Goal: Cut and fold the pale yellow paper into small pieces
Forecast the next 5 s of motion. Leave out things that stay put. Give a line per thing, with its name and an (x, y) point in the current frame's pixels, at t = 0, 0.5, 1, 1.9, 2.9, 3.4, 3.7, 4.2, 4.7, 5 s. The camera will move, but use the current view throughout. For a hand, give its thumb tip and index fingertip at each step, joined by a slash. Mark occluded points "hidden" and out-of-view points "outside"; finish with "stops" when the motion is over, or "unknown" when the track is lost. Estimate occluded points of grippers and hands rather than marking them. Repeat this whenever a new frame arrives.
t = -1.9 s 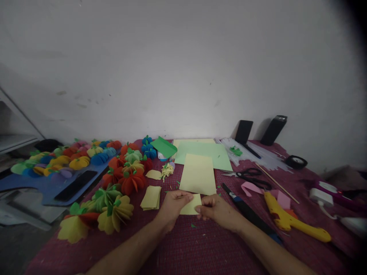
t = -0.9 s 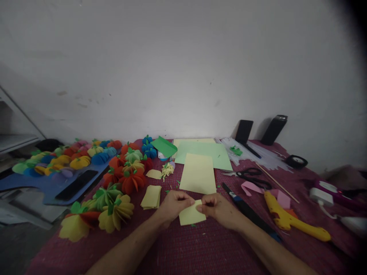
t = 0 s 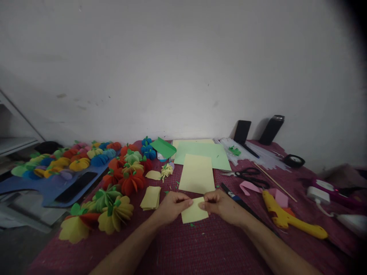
small pale yellow paper piece: (194, 211) (196, 215) (194, 217) (193, 222) (170, 210) (163, 209) stops
left hand: (192, 199)/(193, 208) (195, 205)/(195, 213) (194, 207)/(194, 214) (192, 210)/(190, 213) (170, 214)/(171, 203) (152, 208)/(160, 204) (154, 209)/(160, 206) (156, 211)/(157, 204) (160, 217)/(160, 209) (159, 217)/(161, 210)
right hand: (201, 205)/(210, 213) (200, 202)/(202, 209) (198, 204)/(198, 209) (195, 211)/(198, 217) (178, 209)/(180, 216) (166, 201)/(168, 208) (167, 201)/(169, 207) (168, 201)/(169, 207) (170, 201)/(169, 203) (169, 202)/(168, 204)

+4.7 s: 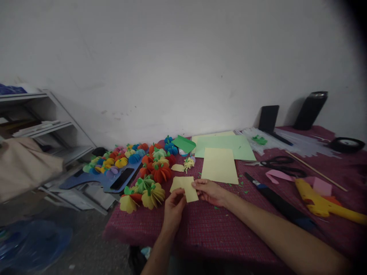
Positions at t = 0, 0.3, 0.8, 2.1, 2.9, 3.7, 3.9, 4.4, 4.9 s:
small pale yellow paper piece: (190, 190) (190, 191) (187, 192) (188, 191) (188, 194) (184, 194) (183, 193) (181, 192) (187, 191)
left hand: (186, 197)/(186, 192) (186, 197)/(187, 192) (186, 201)/(191, 189) (185, 196)/(184, 194) (181, 193)/(181, 191) (184, 194)/(185, 191) (185, 194)/(185, 189) (188, 195)/(188, 192) (194, 201)/(190, 194)
right hand: (193, 185)/(193, 188) (193, 186)/(193, 189) (194, 188)/(192, 187) (192, 185)/(194, 189) (191, 187)/(193, 191) (190, 192)/(190, 194) (189, 198)/(192, 200) (191, 198)/(189, 196) (194, 181)/(194, 185)

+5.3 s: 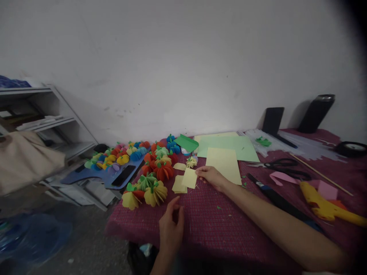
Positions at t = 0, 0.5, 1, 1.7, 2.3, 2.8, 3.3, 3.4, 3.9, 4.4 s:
small pale yellow paper piece: (190, 178) (178, 183) (183, 183) (184, 181) (184, 180) (189, 177) (194, 175) stops
large pale yellow paper sheet: (223, 164) (223, 164) (223, 164) (223, 164) (223, 164) (223, 164) (223, 165) (224, 164) (223, 164) (215, 155)
left hand: (182, 210)/(178, 197) (186, 205)/(188, 195) (187, 189)/(184, 181) (184, 193)/(182, 179) (184, 185)/(183, 183) (194, 180)/(188, 174) (203, 183)/(195, 168) (215, 182)/(211, 170) (217, 180)/(217, 176) (199, 159)/(200, 158)
right hand: (196, 172)/(195, 175) (185, 174)/(185, 176) (198, 176)/(197, 177) (186, 185)/(186, 180) (191, 178)/(190, 175) (222, 159)/(220, 157) (238, 165)/(239, 160) (240, 165)/(240, 162) (236, 171)/(237, 161) (233, 157)/(232, 150)

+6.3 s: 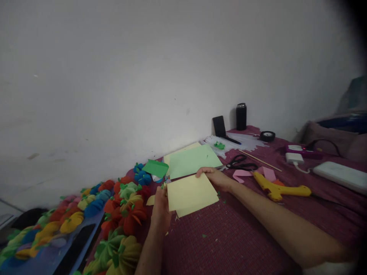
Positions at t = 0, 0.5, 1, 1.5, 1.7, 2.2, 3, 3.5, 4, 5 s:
large pale yellow paper sheet: (192, 195) (187, 198) (186, 195) (186, 196) (187, 197) (186, 199) (189, 204) (196, 216) (196, 221) (206, 231)
left hand: (163, 188)/(173, 183) (174, 193)/(175, 187) (173, 193)/(172, 185) (163, 188)/(171, 185) (165, 189)/(172, 188) (166, 188)/(168, 187) (174, 194)/(177, 203) (181, 198)/(182, 209) (183, 201)/(184, 208) (184, 220)/(189, 204)
right hand: (200, 177)/(197, 177) (199, 172)/(193, 174) (197, 184)/(199, 188) (197, 186)/(196, 188) (198, 187)/(196, 190) (197, 191)/(197, 192) (196, 194)/(196, 195) (196, 191)/(197, 196) (195, 190)/(194, 194) (205, 206)/(202, 207)

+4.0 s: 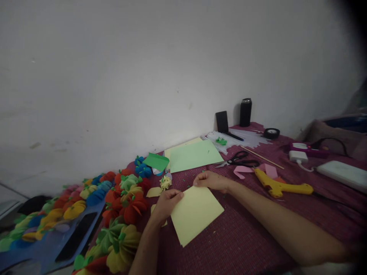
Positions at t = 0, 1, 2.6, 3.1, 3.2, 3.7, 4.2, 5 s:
large pale yellow paper sheet: (195, 213) (204, 223) (201, 221) (202, 220) (202, 220) (202, 220) (203, 219) (204, 217)
left hand: (183, 194)/(184, 201) (183, 213)/(188, 197) (192, 243)/(195, 234) (194, 244)/(201, 236) (192, 250)/(199, 238) (191, 256)/(196, 247) (194, 257)/(200, 252) (208, 228)/(205, 207)
right hand: (195, 184)/(194, 188) (204, 200)/(201, 201) (215, 238)/(213, 238) (218, 236)/(217, 239) (218, 236)/(218, 239) (220, 238)/(217, 240) (223, 241)/(217, 242) (225, 241)/(213, 240)

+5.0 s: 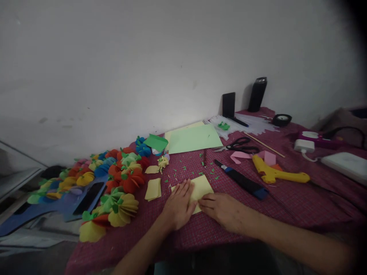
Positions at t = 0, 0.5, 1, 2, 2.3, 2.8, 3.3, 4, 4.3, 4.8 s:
large pale yellow paper sheet: (194, 193) (194, 192) (192, 194) (189, 193) (190, 195) (190, 195) (192, 195) (188, 197) stops
left hand: (196, 202)/(196, 185) (196, 208)/(201, 192) (210, 235)/(204, 198) (211, 241)/(204, 200) (210, 242)/(203, 201) (210, 240)/(205, 199) (190, 192)/(195, 187) (190, 204)/(180, 187) stops
right hand: (210, 214)/(200, 211) (210, 214)/(200, 212) (215, 215)/(206, 201) (196, 209)/(188, 182) (199, 204)/(193, 177) (198, 194)/(189, 184) (199, 192)/(189, 184) (197, 194)/(194, 181) (193, 196)/(189, 181) (190, 208)/(187, 186)

